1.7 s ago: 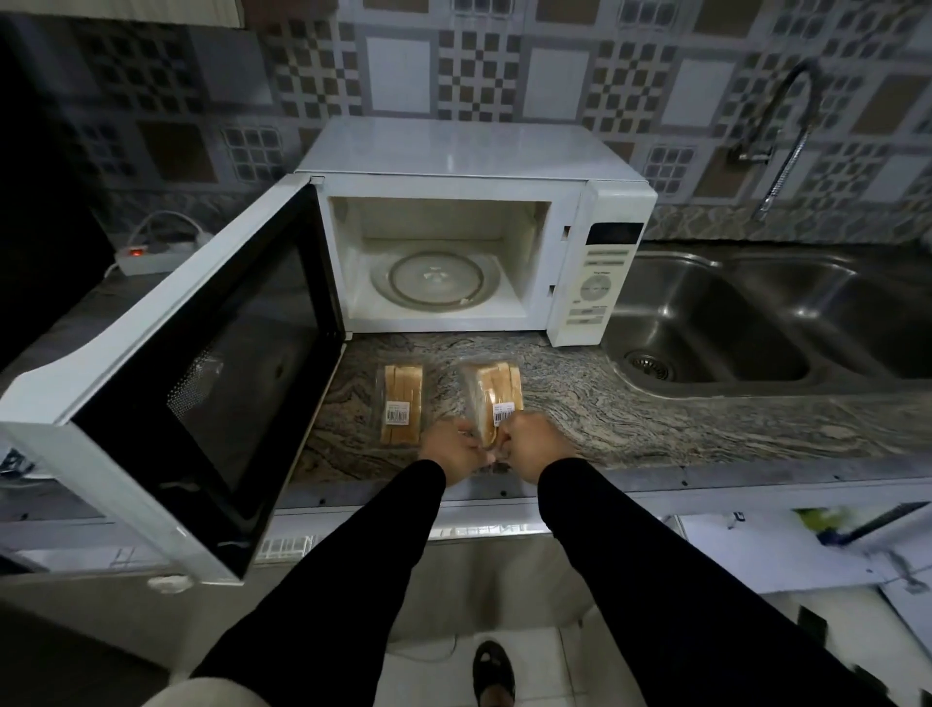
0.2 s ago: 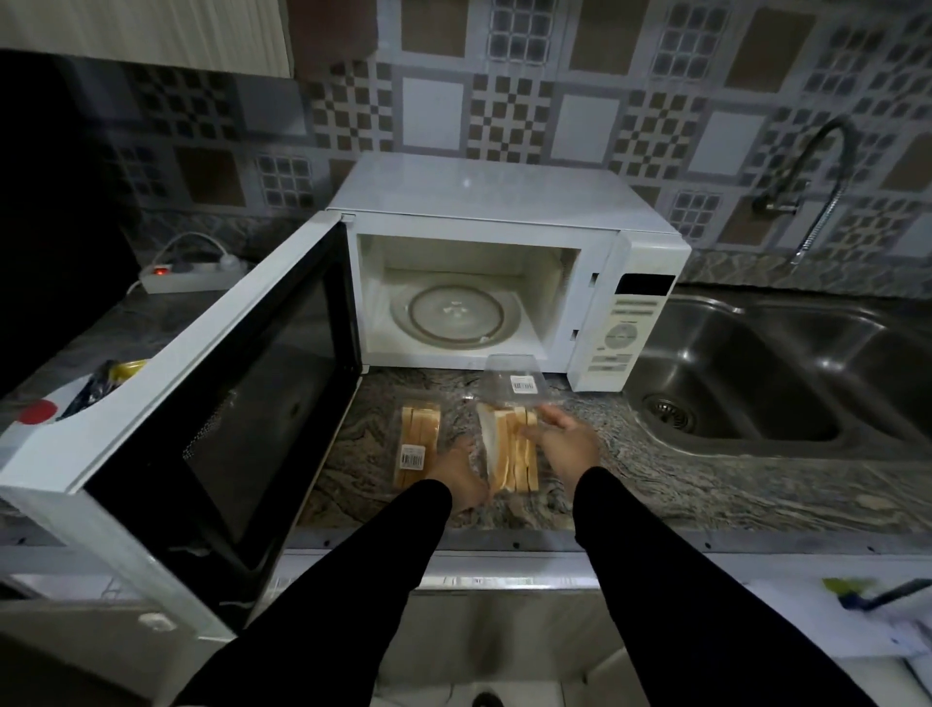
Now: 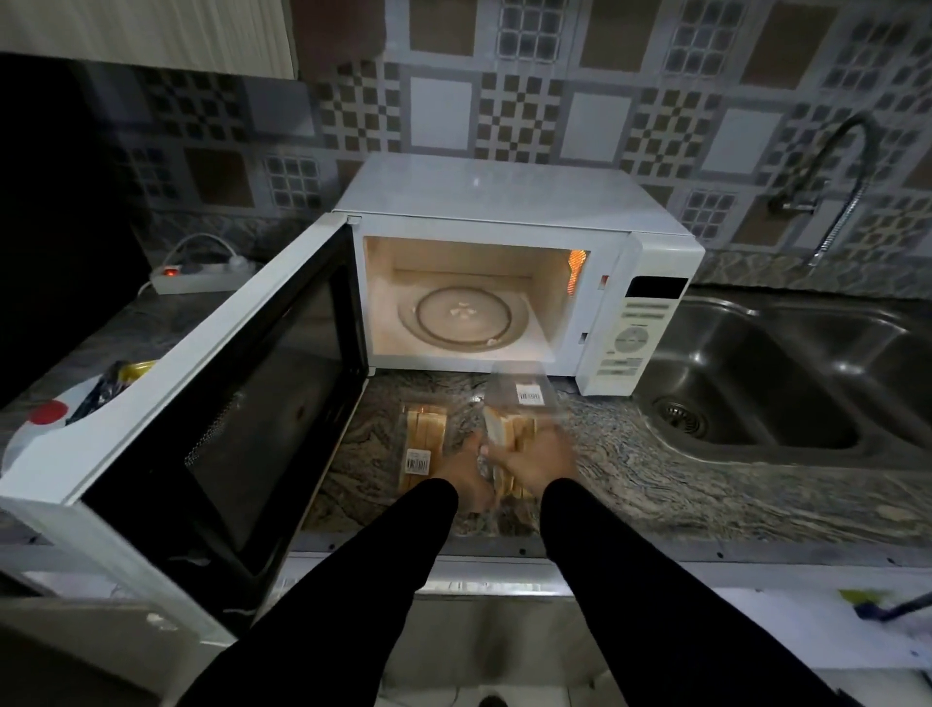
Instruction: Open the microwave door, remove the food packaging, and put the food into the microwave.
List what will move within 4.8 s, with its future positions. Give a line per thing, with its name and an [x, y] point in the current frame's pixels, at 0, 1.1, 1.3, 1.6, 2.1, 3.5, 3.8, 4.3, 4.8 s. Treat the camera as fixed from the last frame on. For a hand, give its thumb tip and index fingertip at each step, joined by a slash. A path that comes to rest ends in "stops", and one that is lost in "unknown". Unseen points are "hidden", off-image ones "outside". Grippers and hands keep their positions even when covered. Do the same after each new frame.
triangular white-bread sandwich: [510, 445] [548, 482] [574, 483] [623, 455] [555, 357] [480, 305] stops
left hand: [490, 492]/[480, 427] [498, 480]/[487, 449] [486, 482]/[480, 455] [476, 474]/[470, 470] [433, 426]/[432, 404] [437, 394]/[420, 388] [436, 382]/[423, 397] [393, 416]/[395, 423] [414, 511]/[395, 472]
right hand: [476, 448]/[504, 432] [551, 480]/[571, 429] [576, 482]/[598, 435] [624, 446]/[654, 402] [556, 339]/[591, 317] [467, 298]/[501, 278] [472, 293]/[512, 269] [442, 374]/[439, 366] [429, 498]/[424, 496]

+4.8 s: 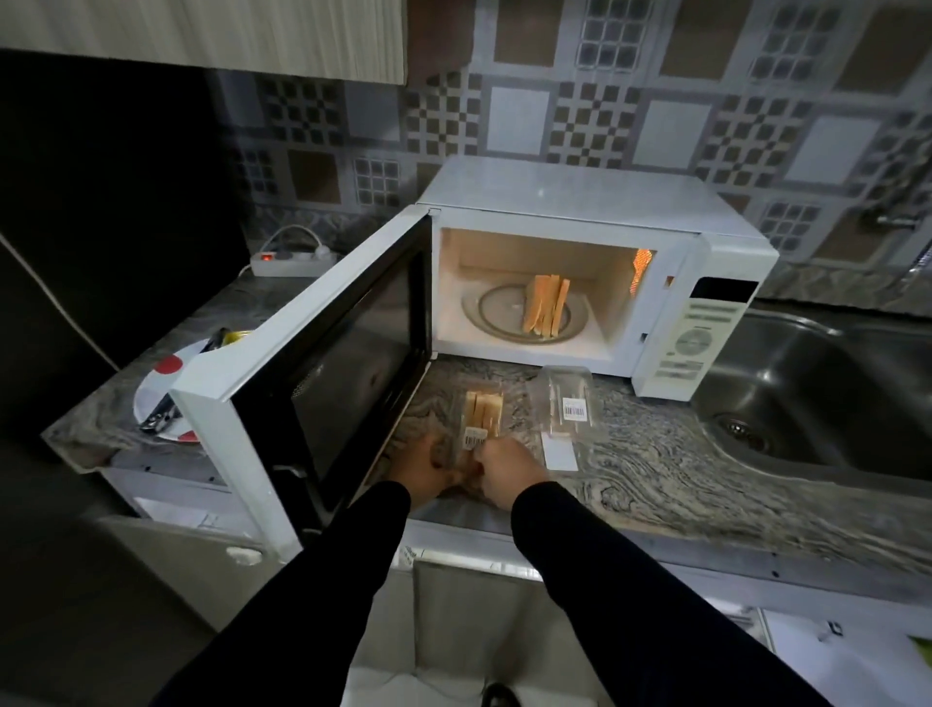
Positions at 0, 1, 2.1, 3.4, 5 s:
triangular white-bread sandwich: [479, 426] [480, 428] [479, 423] [537, 320] [508, 304]
clear plastic sandwich box with barcode: [478, 429] [482, 401] [483, 387] [484, 417] [484, 417]
left hand: [466, 481]/[450, 446] [469, 380]/[457, 345] [463, 354]/[471, 359] [444, 383]/[441, 388] [465, 392]/[455, 394]
right hand: [481, 471]/[476, 470] [539, 365]/[537, 358] [474, 375]/[492, 394] [538, 280]/[560, 296] [506, 277]/[522, 266]

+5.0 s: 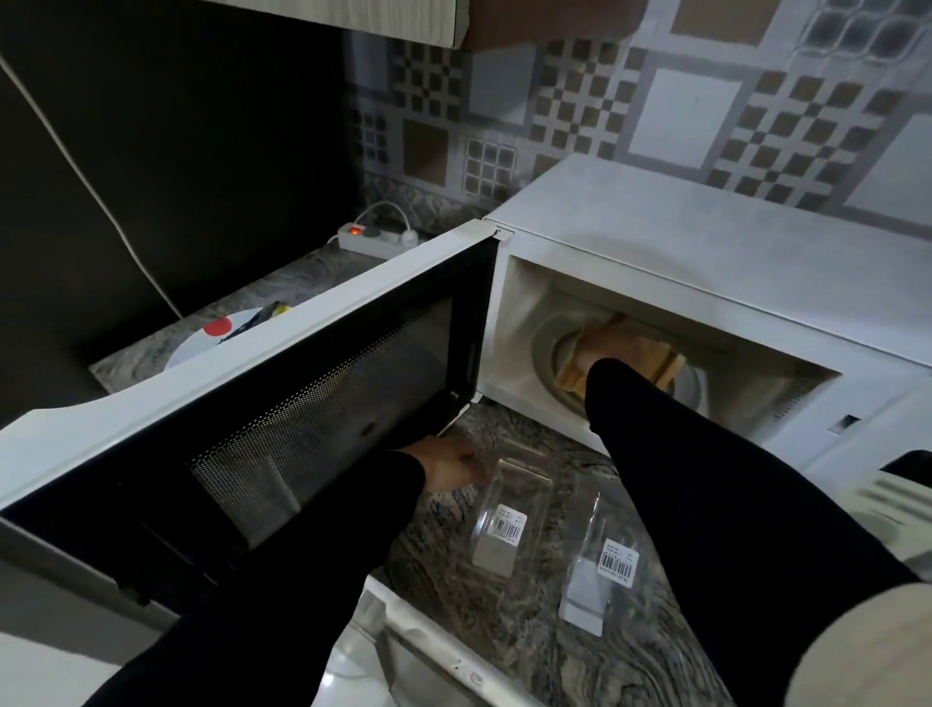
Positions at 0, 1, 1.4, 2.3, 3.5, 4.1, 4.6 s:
clear plastic sandwich box with barcode: [508, 520] [506, 525] [487, 518] [483, 541] [475, 536] [478, 528] [478, 528]
left hand: [489, 466]/[481, 458] [467, 525]/[468, 519] [447, 518]/[454, 519] [437, 545]/[440, 556] [428, 469]/[425, 472] [557, 540]/[554, 545] [556, 574]/[540, 563]
right hand: [591, 330]/[620, 319] [522, 560]/[547, 510] [503, 577]/[516, 575] [509, 584]/[505, 585] [513, 567]/[506, 596] [711, 585]/[712, 583] [663, 593]/[662, 597]

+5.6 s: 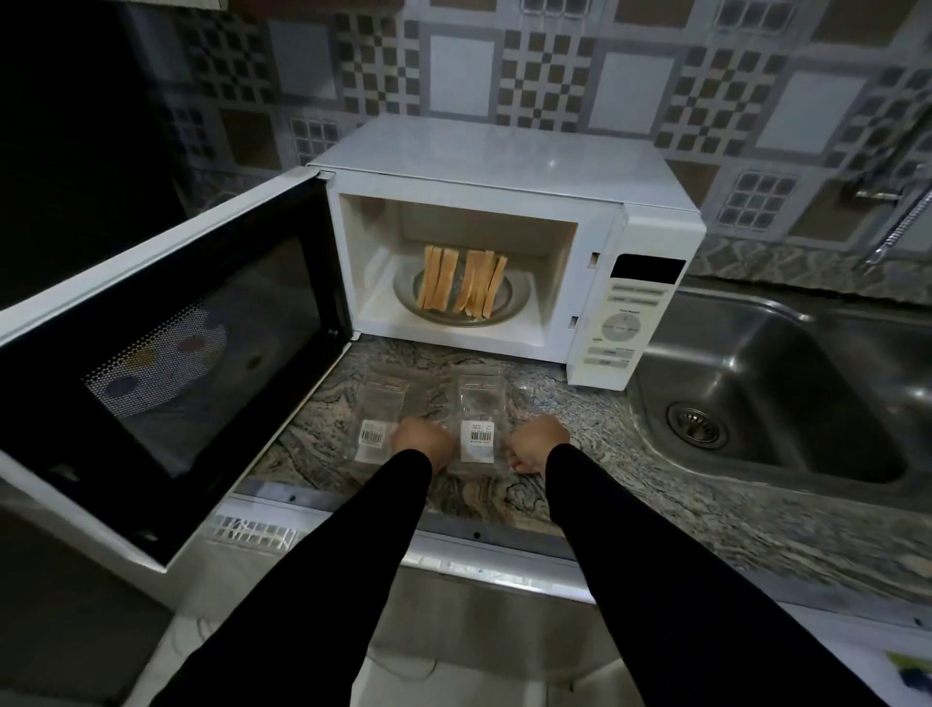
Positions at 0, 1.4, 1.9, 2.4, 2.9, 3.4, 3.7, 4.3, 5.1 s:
white microwave door with dark window: [204, 350] [204, 350] [204, 350] [204, 350] [204, 350] [204, 350] [204, 350] [219, 342] [318, 371]
clear plastic sandwich box with barcode: [478, 423] [476, 414] [501, 326] [534, 179] [531, 127] stops
clear plastic sandwich box with barcode: [374, 426] [386, 393] [361, 288] [388, 139] [440, 108] [450, 113] [448, 104] [444, 120] [444, 120]
left hand: [439, 431]/[434, 442] [415, 437]/[379, 439] [398, 342]/[323, 310] [427, 182]/[357, 161] [473, 137]/[405, 123] [481, 143]/[418, 127] [471, 102]/[396, 109] [276, 168]/[250, 183] [321, 240]/[336, 232]
right hand: [507, 440]/[507, 453] [486, 467]/[492, 471] [516, 407]/[532, 393] [554, 240]/[564, 237] [554, 152]/[553, 141] [550, 156]/[548, 155] [556, 145]/[559, 152] [469, 171]/[495, 186] [311, 277]/[349, 281]

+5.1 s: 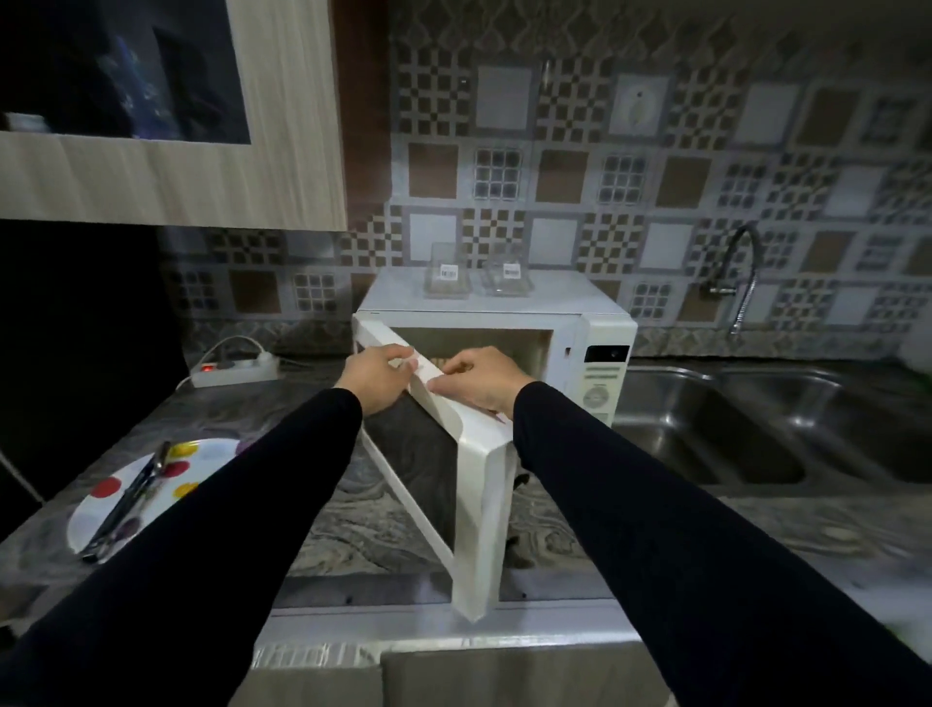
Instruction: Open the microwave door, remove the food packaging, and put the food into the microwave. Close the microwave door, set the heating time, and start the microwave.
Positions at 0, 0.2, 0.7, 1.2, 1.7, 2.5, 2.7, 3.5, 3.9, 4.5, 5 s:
white microwave door with dark window: [415, 452] [449, 436] [457, 401] [452, 390] [449, 388] [454, 384] stops
left hand: [412, 359]/[410, 353] [439, 351]/[436, 343] [495, 358]/[482, 307] [490, 351]/[486, 297] [491, 350]/[485, 300] [487, 341]/[487, 294] [482, 345]/[488, 295] [491, 490]/[476, 456] [500, 505]/[471, 478] [494, 512]/[469, 469] [480, 495]/[463, 470]
right hand: [426, 381]/[439, 383] [492, 395]/[496, 373] [561, 359]/[568, 309] [551, 351]/[555, 304] [549, 343]/[550, 307] [550, 342]/[554, 300] [554, 344]/[557, 303] [577, 434]/[589, 408] [593, 438]/[602, 431] [587, 425]/[592, 426] [584, 423]/[596, 427]

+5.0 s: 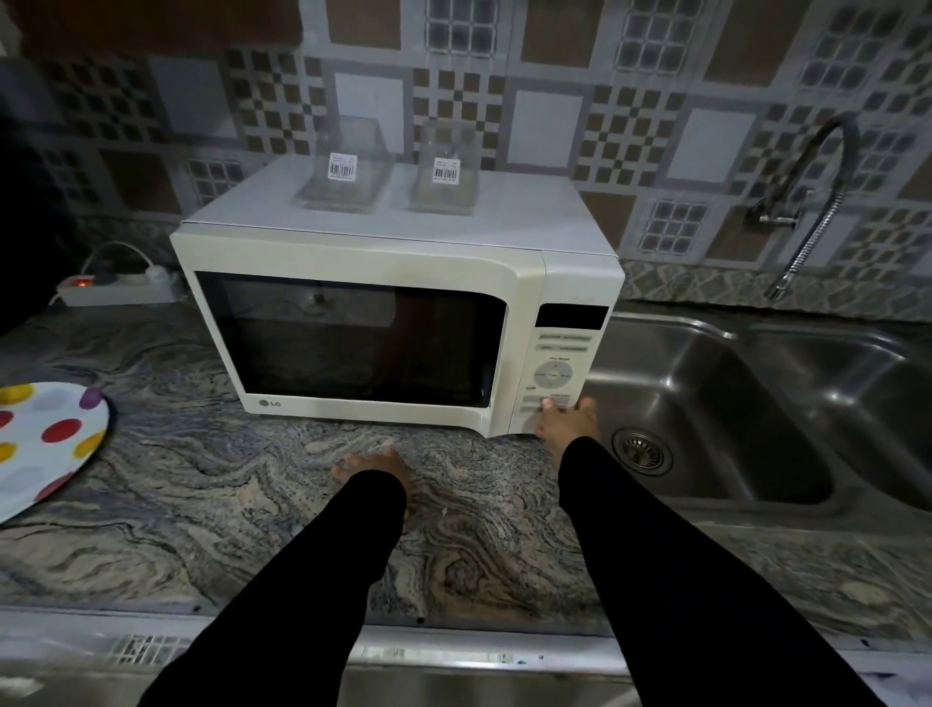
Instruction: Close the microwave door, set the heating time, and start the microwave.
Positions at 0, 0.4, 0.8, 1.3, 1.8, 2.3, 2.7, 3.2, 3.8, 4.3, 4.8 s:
left hand: [388, 485]/[376, 447] [397, 506]/[382, 442] [400, 508]/[384, 443] [390, 495]/[382, 438] [397, 514]/[384, 465] [361, 572]/[358, 513] stops
right hand: [542, 401]/[560, 405] [541, 397]/[550, 401] [550, 380]/[556, 389] [547, 372]/[558, 391] [459, 512]/[482, 476] [444, 570]/[460, 523] [442, 584]/[460, 530] stops

